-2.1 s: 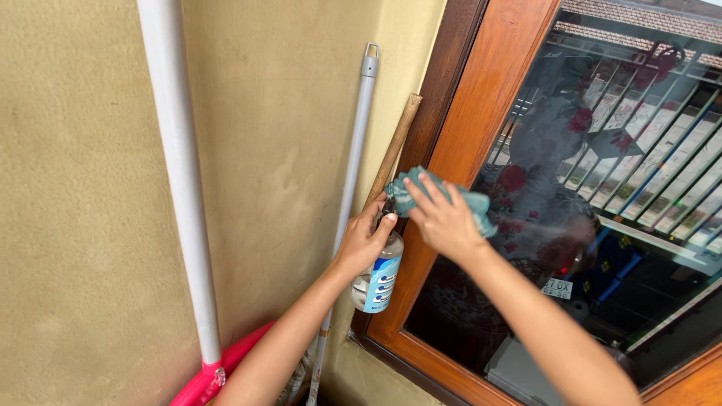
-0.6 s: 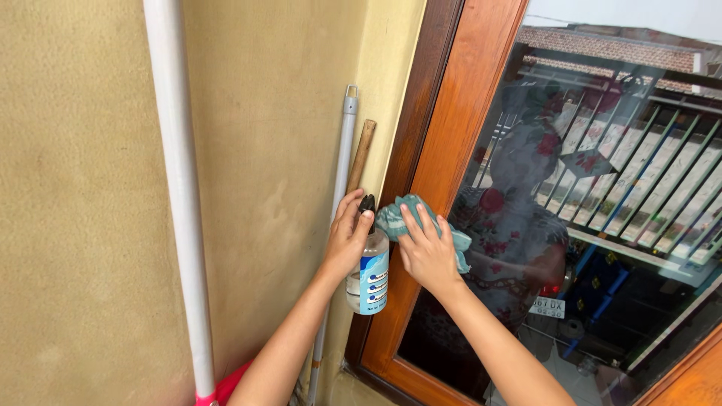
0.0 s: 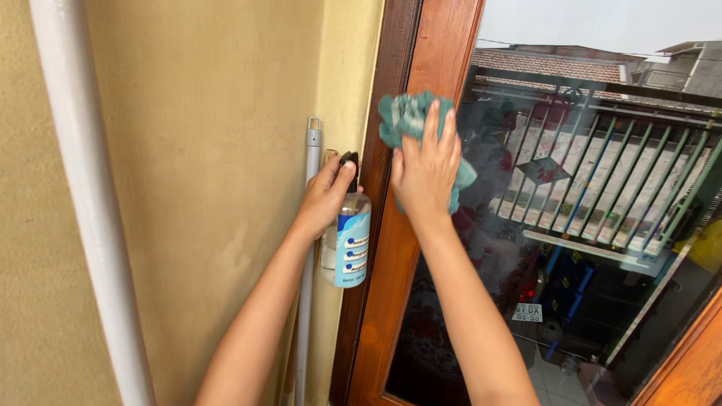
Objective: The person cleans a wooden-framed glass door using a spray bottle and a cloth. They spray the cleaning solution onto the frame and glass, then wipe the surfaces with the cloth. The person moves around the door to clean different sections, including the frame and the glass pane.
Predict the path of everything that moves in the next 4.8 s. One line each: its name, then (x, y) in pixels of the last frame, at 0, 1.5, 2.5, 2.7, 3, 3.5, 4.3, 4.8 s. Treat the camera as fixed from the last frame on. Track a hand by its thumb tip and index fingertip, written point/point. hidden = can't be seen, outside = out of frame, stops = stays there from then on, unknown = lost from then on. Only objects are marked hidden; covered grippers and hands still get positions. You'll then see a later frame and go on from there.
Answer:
clear spray bottle with blue label: (347, 233) (370, 217) (373, 220) (369, 219) (369, 223) (382, 224) (395, 230) (387, 226)
teal cleaning cloth: (424, 144) (448, 141) (460, 96) (479, 15) (446, 132) (461, 80) (463, 105) (454, 54)
brown wooden stick: (329, 160) (341, 123) (337, 129) (337, 125) (343, 129) (335, 131) (338, 150) (329, 137)
left hand: (350, 162)/(358, 167) (370, 142)/(379, 141) (371, 147)/(381, 145) (369, 144)/(380, 145) (370, 149)/(379, 148) (382, 149)/(389, 148) (391, 154)/(399, 148) (383, 149)/(391, 142)
right hand: (398, 152)/(404, 132) (422, 148)/(432, 125) (433, 100)/(443, 67) (448, 25)/outside (420, 138)/(429, 113) (437, 85)/(441, 60) (436, 118)/(433, 98) (420, 66)/(421, 31)

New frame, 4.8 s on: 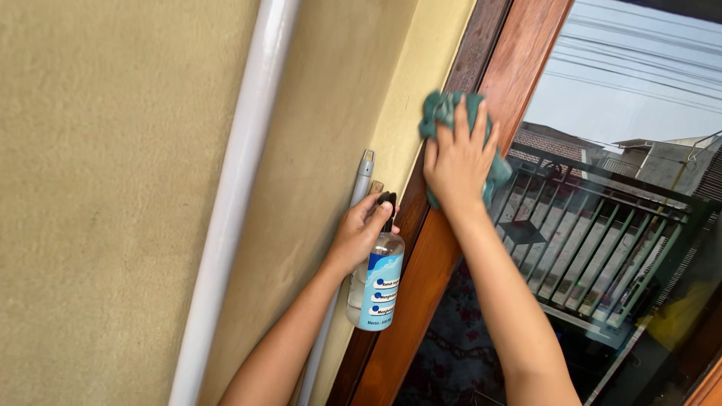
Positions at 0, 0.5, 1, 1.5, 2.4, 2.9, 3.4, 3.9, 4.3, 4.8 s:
clear spray bottle with blue label: (377, 276) (363, 275) (358, 278) (357, 277) (372, 242) (401, 194) (410, 186) (428, 205) (437, 210) (440, 206)
teal cleaning cloth: (463, 142) (429, 245) (444, 175) (428, 246) (433, 226) (481, 141) (498, 119) (527, 116) (550, 91) (514, 142)
brown wooden stick: (376, 188) (371, 192) (372, 192) (374, 188) (405, 207) (423, 218) stops
left hand: (388, 205)/(395, 201) (377, 202)/(386, 203) (371, 207)/(379, 206) (373, 207)/(383, 207) (374, 169)/(386, 173) (415, 120)/(422, 133) (422, 113)/(430, 125) (438, 132)/(447, 142) (447, 136)/(457, 147) (449, 132)/(459, 141)
right hand: (433, 144)/(439, 118) (399, 255)/(393, 234) (415, 177)/(423, 163) (402, 256)/(401, 246) (411, 234)/(415, 215) (458, 138)/(471, 108) (472, 117)/(491, 86) (503, 110)/(518, 81) (523, 88)/(541, 55) (490, 139)/(491, 120)

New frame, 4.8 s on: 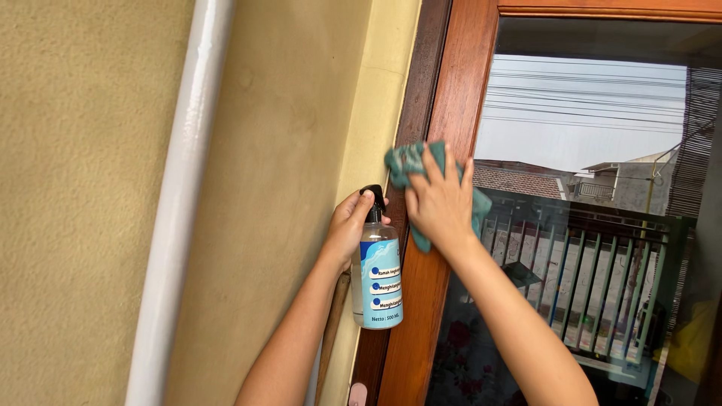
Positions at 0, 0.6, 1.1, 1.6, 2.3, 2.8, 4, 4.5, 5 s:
clear spray bottle with blue label: (378, 271) (372, 269) (381, 272) (375, 272) (368, 272) (361, 272) (370, 227) (364, 235) (364, 229)
teal cleaning cloth: (435, 189) (423, 174) (435, 110) (428, 202) (425, 165) (432, 268) (422, 161) (425, 72) (421, 153)
left hand: (368, 192)/(382, 198) (362, 192)/(376, 198) (367, 195)/(381, 202) (366, 194)/(378, 200) (366, 193)/(375, 194) (355, 189)/(369, 195) (360, 141)/(375, 153) (353, 146)/(365, 157) (351, 140)/(367, 150)
right hand: (411, 191)/(408, 171) (399, 176)/(402, 167) (411, 109)/(410, 90) (404, 209)/(405, 196) (400, 167)/(403, 149) (398, 281)/(391, 267) (394, 156)/(393, 134) (394, 60)/(399, 36) (389, 152)/(392, 132)

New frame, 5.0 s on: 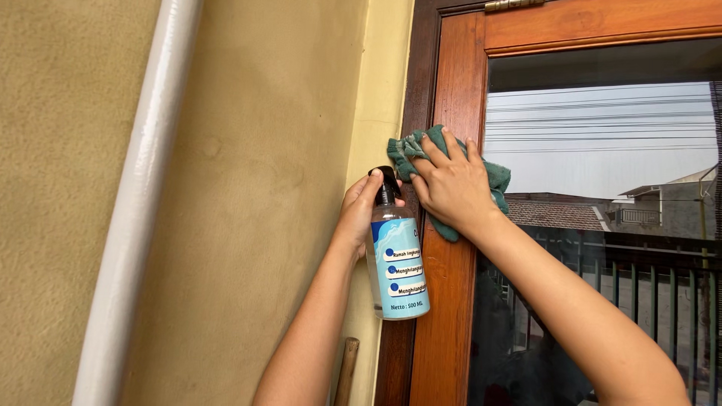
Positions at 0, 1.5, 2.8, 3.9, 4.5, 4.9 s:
clear spray bottle with blue label: (398, 256) (410, 264) (402, 278) outside outside outside
teal cleaning cloth: (448, 176) (483, 81) (469, 154) (423, 247) (406, 381) (406, 363)
left hand: (377, 170)/(394, 178) (391, 176)/(406, 187) (385, 196)/(401, 204) (335, 325)/(352, 319) (321, 404)/(337, 394) outside
right hand: (416, 178)/(416, 159) (459, 69)/(478, 33) (445, 152)/(451, 121) (400, 247)/(397, 218) (378, 392)/(385, 370) (381, 371)/(381, 343)

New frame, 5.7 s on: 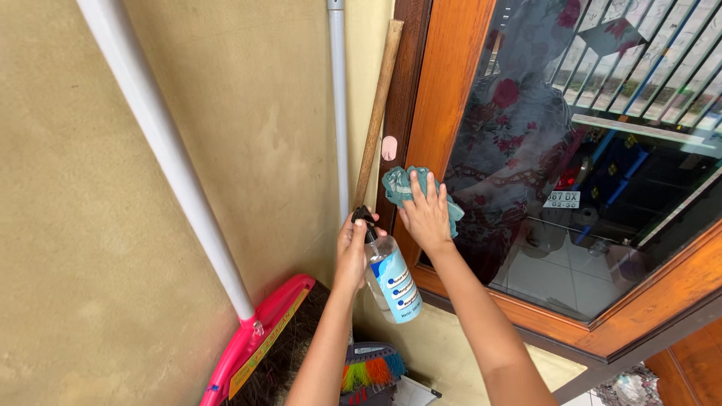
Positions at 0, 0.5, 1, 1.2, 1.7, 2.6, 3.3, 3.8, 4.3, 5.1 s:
clear spray bottle with blue label: (390, 274) (384, 297) (383, 320) (376, 326) (361, 343) (322, 375) (313, 385) (328, 401) outside outside
teal cleaning cloth: (421, 196) (435, 152) (412, 255) (411, 258) (406, 223) (386, 325) (446, 390) (391, 315) (458, 323) (536, 355)
left hand: (360, 219)/(371, 211) (360, 249)/(367, 238) (363, 275)/(366, 264) (353, 280)/(358, 270) (339, 298)/(342, 284) (313, 329)/(319, 318) (310, 338)/(317, 325) (318, 355)/(320, 339) (386, 371)/(383, 356) (453, 369)/(446, 353)
right hand: (402, 208)/(405, 196) (412, 161)/(415, 140) (400, 267)/(401, 263) (401, 270)/(402, 270) (390, 233)/(394, 238) (371, 329)/(374, 323) (430, 387)/(429, 374) (376, 317)/(375, 313) (443, 329)/(443, 325) (532, 370)/(525, 359)

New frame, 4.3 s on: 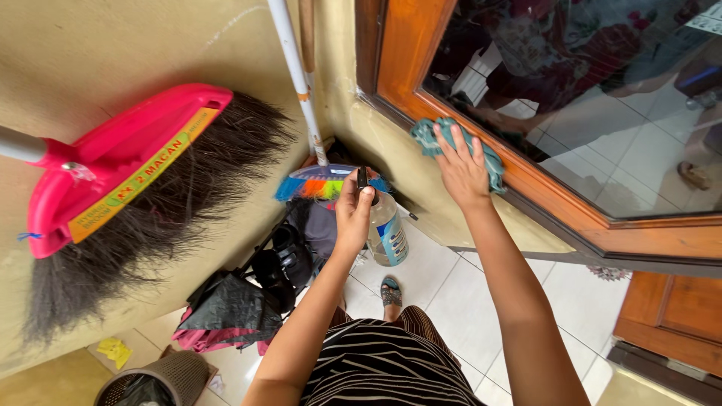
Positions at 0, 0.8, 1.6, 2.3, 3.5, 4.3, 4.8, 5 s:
clear spray bottle with blue label: (385, 226) (445, 234) (395, 341) outside outside outside outside outside
teal cleaning cloth: (458, 151) (531, 188) (397, 287) (387, 385) (207, 375) (65, 271) (16, 204) (3, 177)
left hand: (370, 188)/(370, 174) (438, 192)/(436, 177) (378, 299)/(374, 283) outside outside outside outside outside
right hand: (440, 155)/(442, 151) (521, 200)/(519, 190) (393, 280)/(374, 276) (383, 390)/(366, 376) (192, 377)/(194, 361) (49, 268)/(58, 261) (1, 201)/(12, 199) outside

